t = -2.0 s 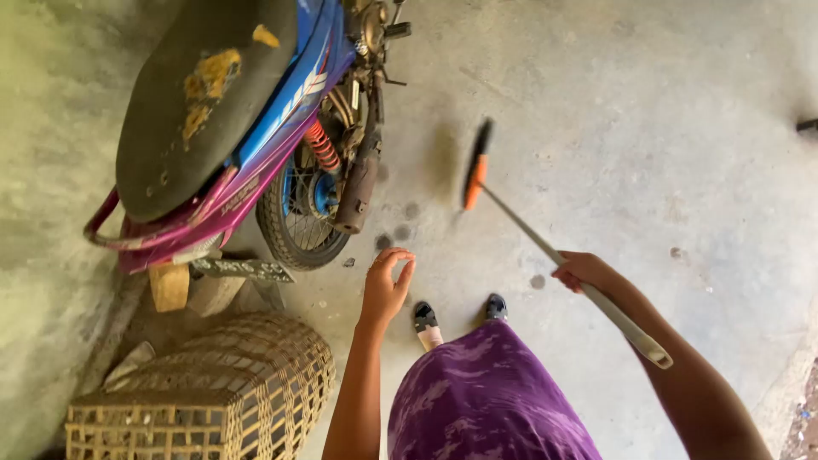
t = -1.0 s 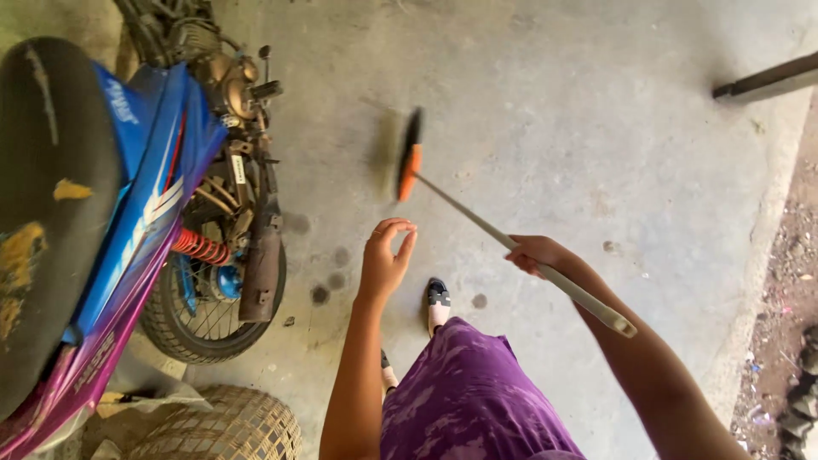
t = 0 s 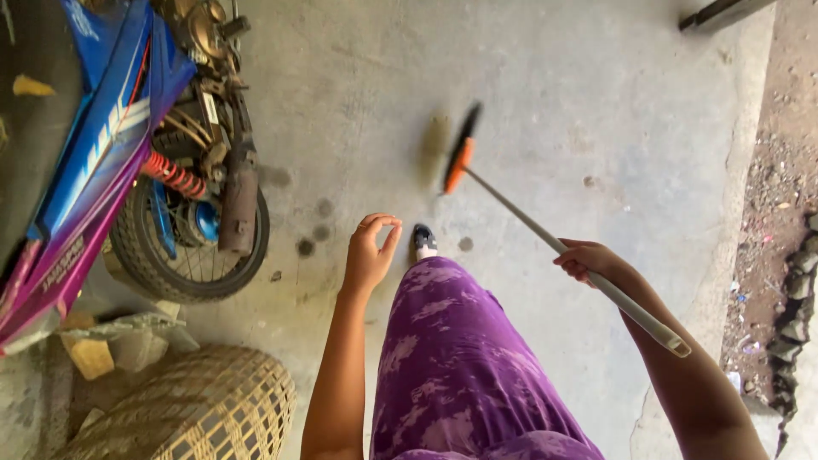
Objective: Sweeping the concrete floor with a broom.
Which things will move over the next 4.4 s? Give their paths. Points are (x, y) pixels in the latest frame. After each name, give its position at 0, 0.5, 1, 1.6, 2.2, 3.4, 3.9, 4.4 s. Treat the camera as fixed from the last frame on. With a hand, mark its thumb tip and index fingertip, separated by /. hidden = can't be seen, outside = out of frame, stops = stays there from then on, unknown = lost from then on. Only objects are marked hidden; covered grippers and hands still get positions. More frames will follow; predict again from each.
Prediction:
orange and black broom with gray handle: (519, 215) (342, 289) (576, 275) (568, 309) (726, 287) (715, 168) (489, 127) (655, 89)
left hand: (398, 228)/(396, 224) (365, 340)/(362, 335) (459, 316)/(454, 311) (636, 341)/(630, 335) (658, 315)/(652, 308) (654, 157)/(645, 155) (612, 140)/(605, 138) (645, 74)/(637, 73)
right hand: (555, 259)/(547, 245) (367, 311)/(374, 313) (599, 309)/(597, 305) (598, 341)/(585, 325) (757, 342)/(750, 316) (731, 205)/(725, 198) (513, 148)/(515, 148) (703, 114)/(687, 114)

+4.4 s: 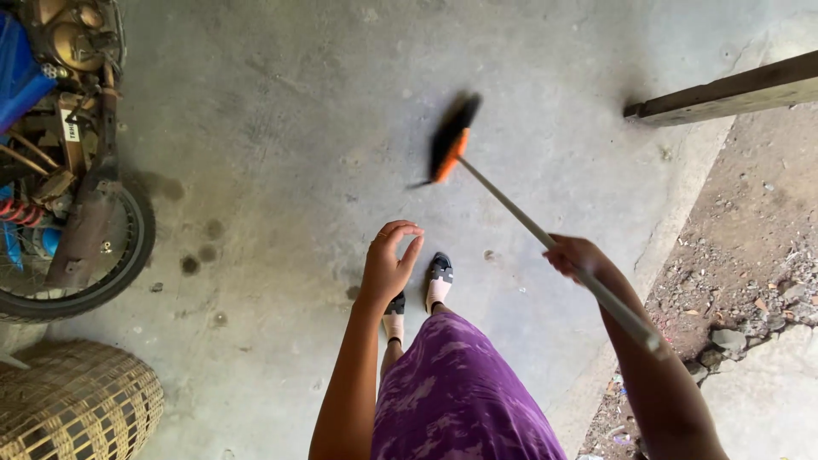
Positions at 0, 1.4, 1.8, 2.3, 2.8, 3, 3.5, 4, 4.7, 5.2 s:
orange and black broom with gray handle: (514, 208) (526, 300) (532, 396) (482, 353) (726, 455) (669, 435) (511, 315) (729, 331) (548, 254) outside
left hand: (421, 238)/(419, 233) (450, 389)/(448, 378) (452, 455)/(449, 444) outside outside outside (608, 457)/(602, 446) (659, 394)/(650, 383) (722, 339)/(712, 331) outside
right hand: (546, 251)/(539, 242) (546, 336)/(554, 345) (557, 451)/(551, 432) (499, 384)/(497, 383) outside outside/(678, 457) (529, 350)/(533, 347) (725, 358)/(717, 360) (565, 286)/(567, 285) outside

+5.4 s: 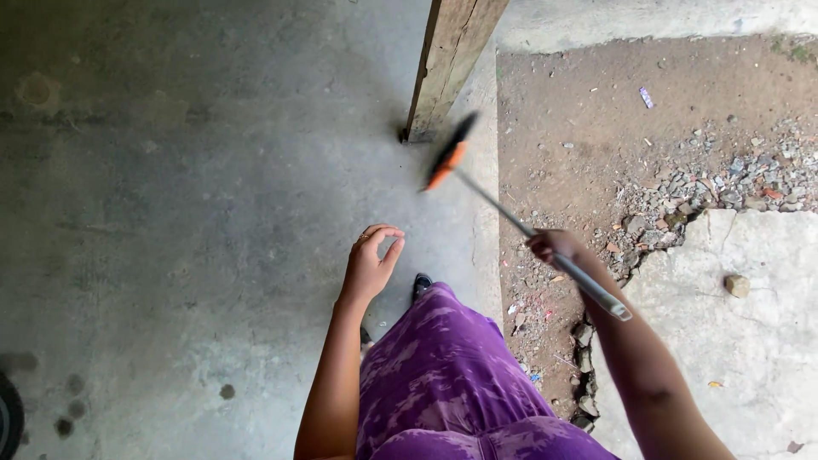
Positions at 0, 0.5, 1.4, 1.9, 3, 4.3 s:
orange and black broom with gray handle: (500, 208) (453, 213) (235, 268) (379, 220) (539, 165) (536, 129)
left hand: (402, 240)/(400, 237) (316, 265)/(315, 261) (162, 300)/(165, 295) (212, 268)/(214, 264) (445, 195)/(442, 191) (411, 185)/(407, 172)
right hand: (530, 236)/(521, 239) (479, 232)/(478, 236) (261, 285)/(267, 286) (394, 253)/(399, 252) (547, 208)/(548, 195) (508, 155)/(508, 156)

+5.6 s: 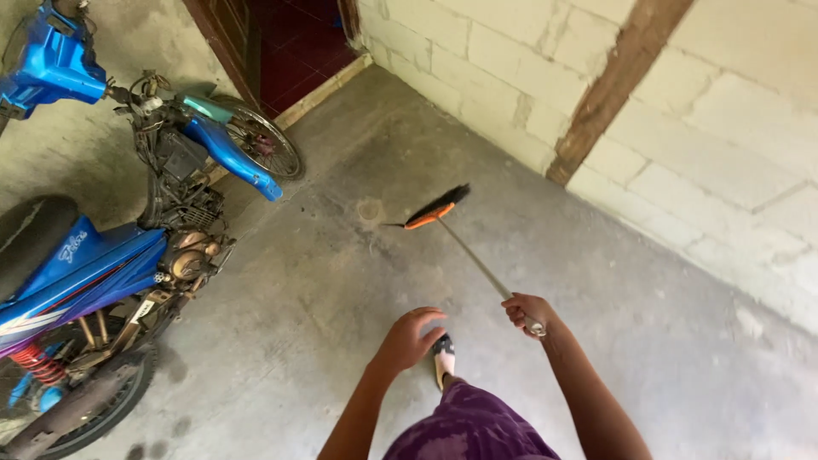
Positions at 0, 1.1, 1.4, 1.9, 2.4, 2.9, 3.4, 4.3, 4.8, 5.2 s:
orange and black broom with gray handle: (476, 258) (348, 109) (314, 84) (298, 83) (317, 107) (300, 108) (365, 187) (384, 173) (315, 124) (327, 105)
left hand: (442, 329)/(442, 316) (278, 107)/(279, 105) (261, 84)/(263, 83) (252, 56)/(254, 59) (252, 57)/(256, 62) (229, 90)/(235, 91) (233, 121)/(240, 119) (224, 90)/(231, 90) (224, 68)/(232, 72) (262, 43)/(267, 48)
right hand: (506, 301)/(511, 302) (364, 128)/(370, 128) (331, 101)/(337, 99) (312, 92)/(312, 93) (336, 116)/(339, 115) (316, 122)/(313, 124) (372, 205)/(372, 206) (379, 190)/(379, 198) (325, 143)/(324, 141) (343, 113)/(342, 118)

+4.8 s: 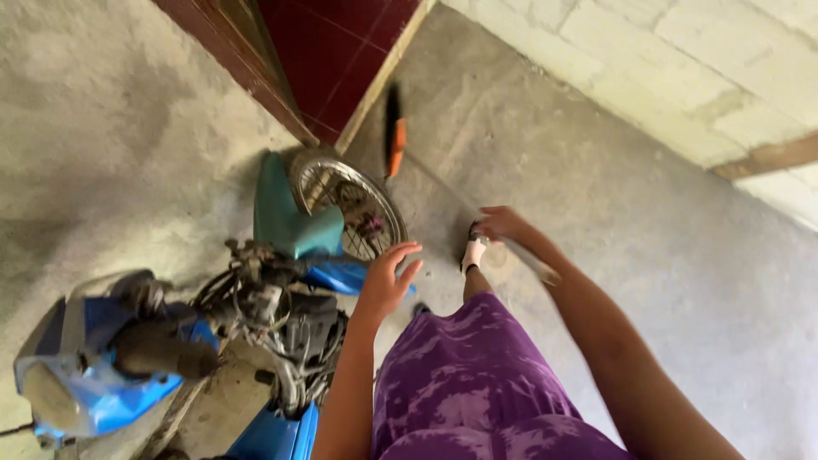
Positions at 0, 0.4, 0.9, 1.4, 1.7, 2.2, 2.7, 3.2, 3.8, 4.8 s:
orange and black broom with gray handle: (452, 194) (455, 153) (531, 117) (482, 78) (487, 25) (529, 49) (479, 65) (674, 156) (513, 185) (578, 227)
left hand: (421, 262)/(419, 248) (447, 170)/(443, 164) (489, 83)/(485, 86) outside outside outside outside (598, 58)/(591, 59) (603, 104)/(597, 99) (709, 186)/(704, 174)
right hand: (481, 229)/(475, 221) (488, 167)/(487, 174) (560, 150)/(557, 149) (516, 86)/(522, 101) (516, 49)/(510, 53) (563, 65)/(556, 76) (496, 90)/(497, 97) (683, 192)/(682, 194) (528, 213)/(533, 217) (612, 259)/(606, 256)

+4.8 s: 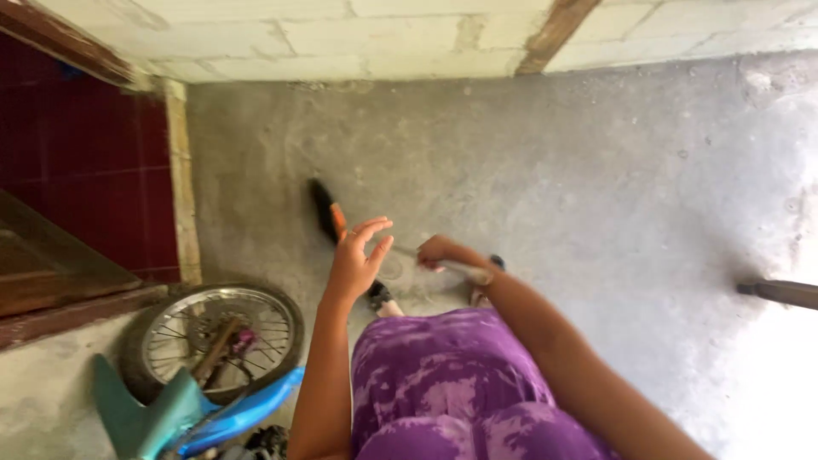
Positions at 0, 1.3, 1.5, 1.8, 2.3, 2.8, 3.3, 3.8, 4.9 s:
orange and black broom with gray handle: (400, 249) (572, 119) (662, 108) (610, 132) (720, 109) (799, 132) (596, 238) (786, 207) (551, 407)
left hand: (391, 239)/(388, 223) (584, 54)/(577, 50) (625, 22)/(617, 20) (691, 2)/(683, 0) (781, 54)/(767, 50) outside (762, 204)/(744, 195) (724, 303)/(706, 290) outside
right hand: (441, 261)/(440, 256) (609, 132)/(604, 143) (688, 134)/(682, 143) (646, 162)/(636, 158) (760, 131)/(761, 135) outside/(810, 171) (609, 252)/(605, 252) (772, 247)/(769, 247) (629, 439)/(625, 426)

